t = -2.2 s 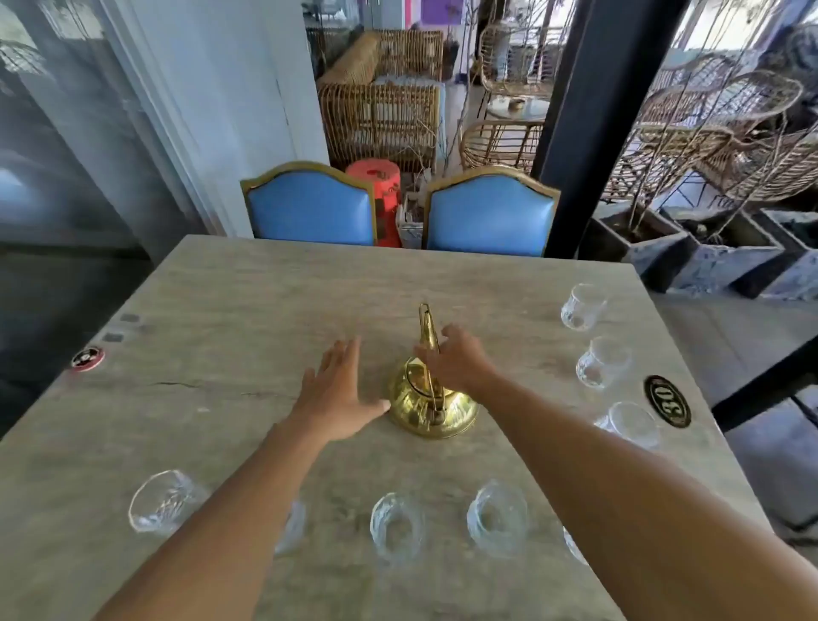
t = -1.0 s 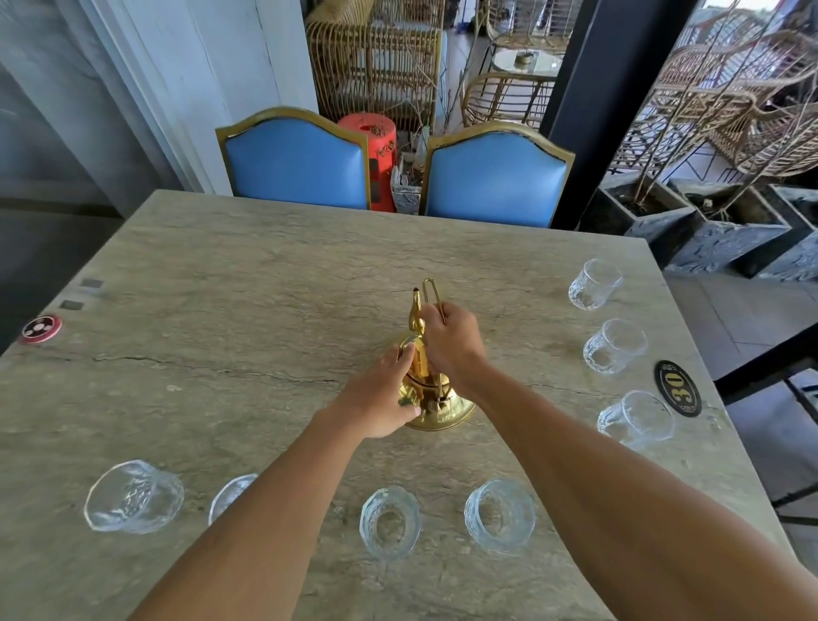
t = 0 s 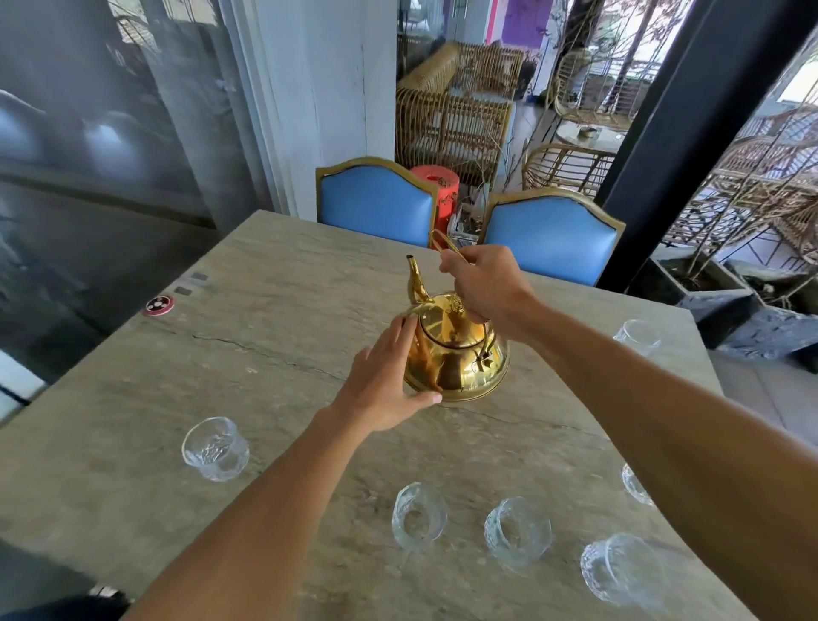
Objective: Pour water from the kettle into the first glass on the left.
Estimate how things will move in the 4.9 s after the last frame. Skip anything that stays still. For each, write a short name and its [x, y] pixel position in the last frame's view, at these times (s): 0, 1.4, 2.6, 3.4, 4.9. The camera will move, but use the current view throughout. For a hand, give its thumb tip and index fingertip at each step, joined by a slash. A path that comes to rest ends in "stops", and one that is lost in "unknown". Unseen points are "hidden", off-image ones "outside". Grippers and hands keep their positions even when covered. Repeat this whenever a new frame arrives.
golden kettle: [454, 348] [241, 588] [184, 584] [173, 581] [184, 579]
left hand: [444, 394]/[415, 307] [255, 618]/[231, 479] outside/[204, 477] [180, 581]/[202, 469] [183, 577]/[211, 482]
right hand: [445, 251]/[439, 271] [198, 438]/[208, 462] [186, 451]/[186, 444] [188, 445]/[163, 439] [200, 444]/[168, 442]

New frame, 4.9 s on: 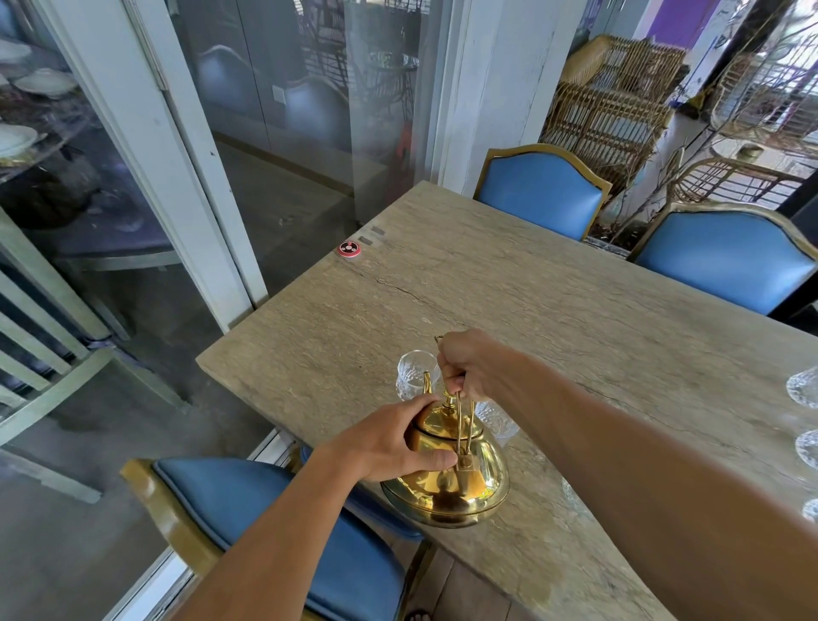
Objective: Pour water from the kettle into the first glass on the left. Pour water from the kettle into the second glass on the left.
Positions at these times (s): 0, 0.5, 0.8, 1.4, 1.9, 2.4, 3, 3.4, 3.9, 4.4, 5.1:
golden kettle: [449, 465] [448, 467] [446, 468] [446, 470] [461, 486] [514, 542] [587, 589] [576, 576] [559, 557] [559, 546] [556, 548]
left hand: [458, 462]/[443, 400] [460, 462]/[444, 401] [457, 462]/[442, 401] [460, 472]/[450, 400] [474, 504]/[451, 412] [526, 564]/[500, 441] outside/[561, 479] outside/[558, 478] [530, 608]/[561, 470] [530, 590]/[571, 453] [529, 601]/[539, 458]
right hand: [453, 365]/[441, 356] [452, 365]/[441, 359] [450, 365]/[439, 360] [450, 368]/[443, 364] [465, 388]/[459, 387] [517, 427]/[497, 425] [576, 446]/[561, 402] [569, 431]/[559, 394] [553, 422]/[537, 387] [542, 428]/[516, 418] [546, 413]/[535, 416]

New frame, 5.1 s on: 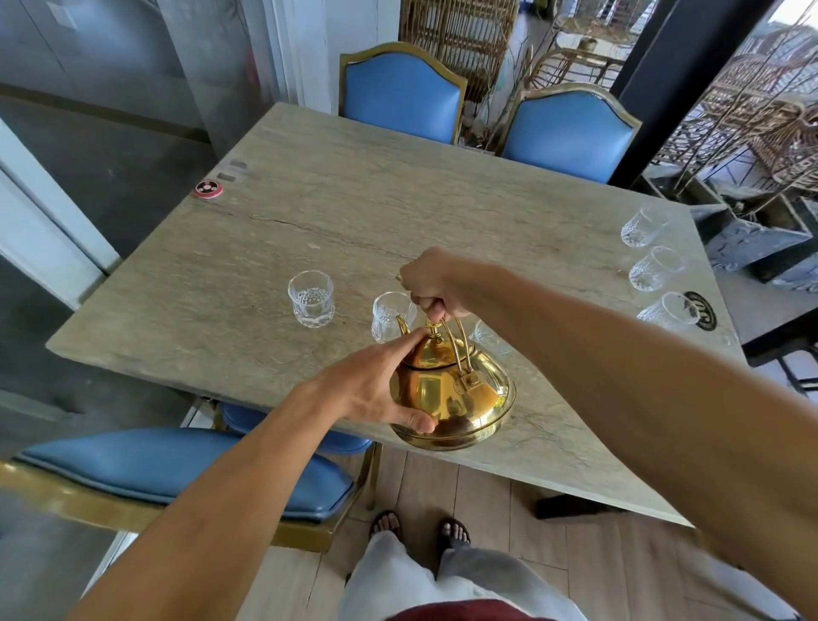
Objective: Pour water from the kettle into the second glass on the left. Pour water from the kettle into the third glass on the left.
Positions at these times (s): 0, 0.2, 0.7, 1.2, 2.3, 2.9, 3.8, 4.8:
golden kettle: [451, 391] [453, 392] [457, 389] [456, 386] [453, 391] [492, 404] [568, 434] [564, 431]
left hand: [435, 435]/[430, 329] [435, 435]/[431, 332] [438, 429]/[431, 326] [440, 426]/[431, 325] [442, 372]/[432, 323] [505, 395]/[487, 351] [584, 466]/[575, 383] [530, 478]/[570, 372]
right hand: [424, 285]/[412, 286] [426, 287]/[412, 289] [429, 283]/[416, 286] [428, 280]/[418, 284] [445, 285]/[429, 263] [497, 301]/[486, 275] [559, 323]/[544, 299] [551, 317]/[530, 299]

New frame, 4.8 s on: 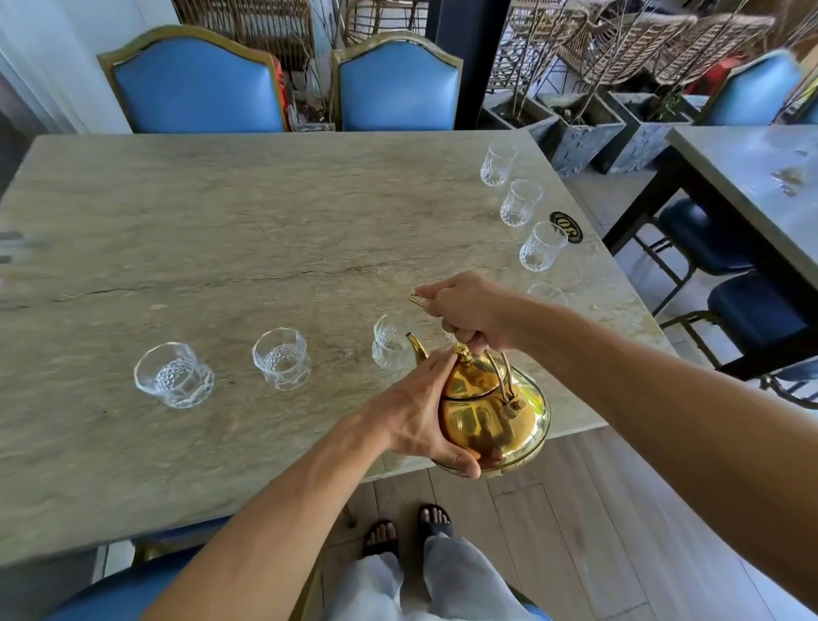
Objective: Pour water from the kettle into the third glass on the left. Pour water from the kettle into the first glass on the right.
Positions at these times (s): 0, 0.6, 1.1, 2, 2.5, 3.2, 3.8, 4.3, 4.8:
golden kettle: [489, 414] [482, 408] [484, 406] [489, 410] [480, 412] [503, 409] [540, 414] [545, 403] [546, 394]
left hand: [475, 474]/[476, 348] [467, 463]/[465, 336] [470, 453]/[467, 347] [476, 460]/[474, 339] [468, 464]/[466, 351] [488, 471]/[506, 345] [516, 479]/[540, 365] [503, 460]/[554, 355] [510, 451]/[556, 335]
right hand: [438, 305]/[413, 291] [425, 295]/[408, 294] [425, 292]/[418, 297] [432, 294]/[425, 299] [448, 301]/[426, 280] [487, 303]/[478, 277] [531, 306]/[524, 281] [529, 294]/[520, 273] [522, 287]/[510, 268]

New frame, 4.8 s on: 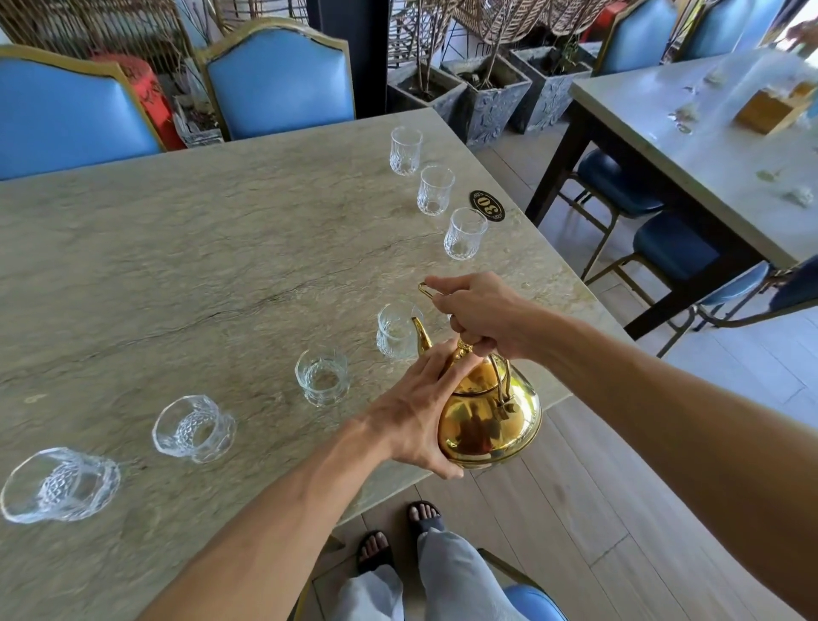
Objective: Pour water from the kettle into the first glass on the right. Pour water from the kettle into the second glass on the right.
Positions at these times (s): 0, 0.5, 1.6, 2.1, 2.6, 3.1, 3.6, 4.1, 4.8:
golden kettle: [484, 408] [484, 399] [490, 405] [486, 402] [486, 403] [487, 403] [490, 404] [528, 411] [586, 373]
left hand: [461, 472]/[483, 344] [465, 465]/[476, 330] [469, 472]/[482, 345] [465, 470]/[475, 341] [464, 469]/[476, 344] [465, 471]/[479, 340] [469, 470]/[489, 339] [517, 472]/[529, 352] [586, 414]/[571, 320]
right hand: [438, 301]/[424, 279] [432, 292]/[410, 276] [427, 291]/[423, 293] [424, 291]/[419, 293] [424, 291]/[418, 294] [427, 290]/[423, 293] [451, 286]/[434, 271] [503, 298]/[484, 275] [544, 273]/[522, 256]

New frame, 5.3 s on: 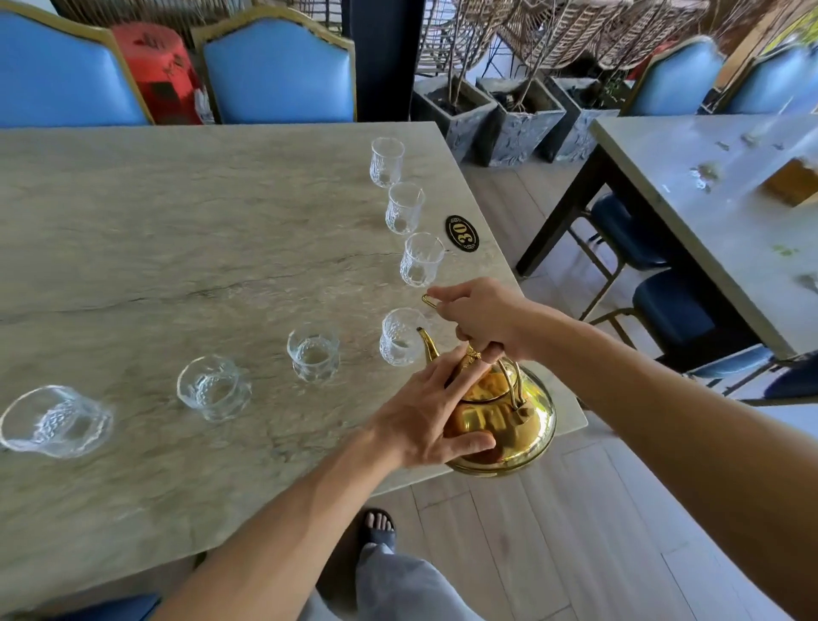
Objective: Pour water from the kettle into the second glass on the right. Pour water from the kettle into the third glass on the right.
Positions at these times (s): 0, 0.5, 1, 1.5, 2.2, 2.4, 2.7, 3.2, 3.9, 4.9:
golden kettle: [496, 414] [502, 405] [508, 402] [512, 401] [513, 400] [516, 401] [519, 406] [513, 407] [519, 392] [552, 283]
left hand: [503, 436]/[494, 342] [506, 427]/[490, 334] [507, 421]/[488, 331] [509, 421]/[488, 330] [512, 421]/[493, 332] [514, 425]/[495, 332] [518, 429]/[499, 337] [517, 431]/[511, 338] [527, 407]/[499, 335] [563, 268]/[529, 258]
right hand: [447, 305]/[425, 288] [443, 301]/[415, 289] [442, 301]/[414, 292] [430, 299]/[428, 309] [433, 300]/[433, 307] [437, 301]/[435, 308] [436, 304]/[436, 311] [454, 301]/[430, 287] [496, 281]/[481, 252] [504, 211]/[485, 201]

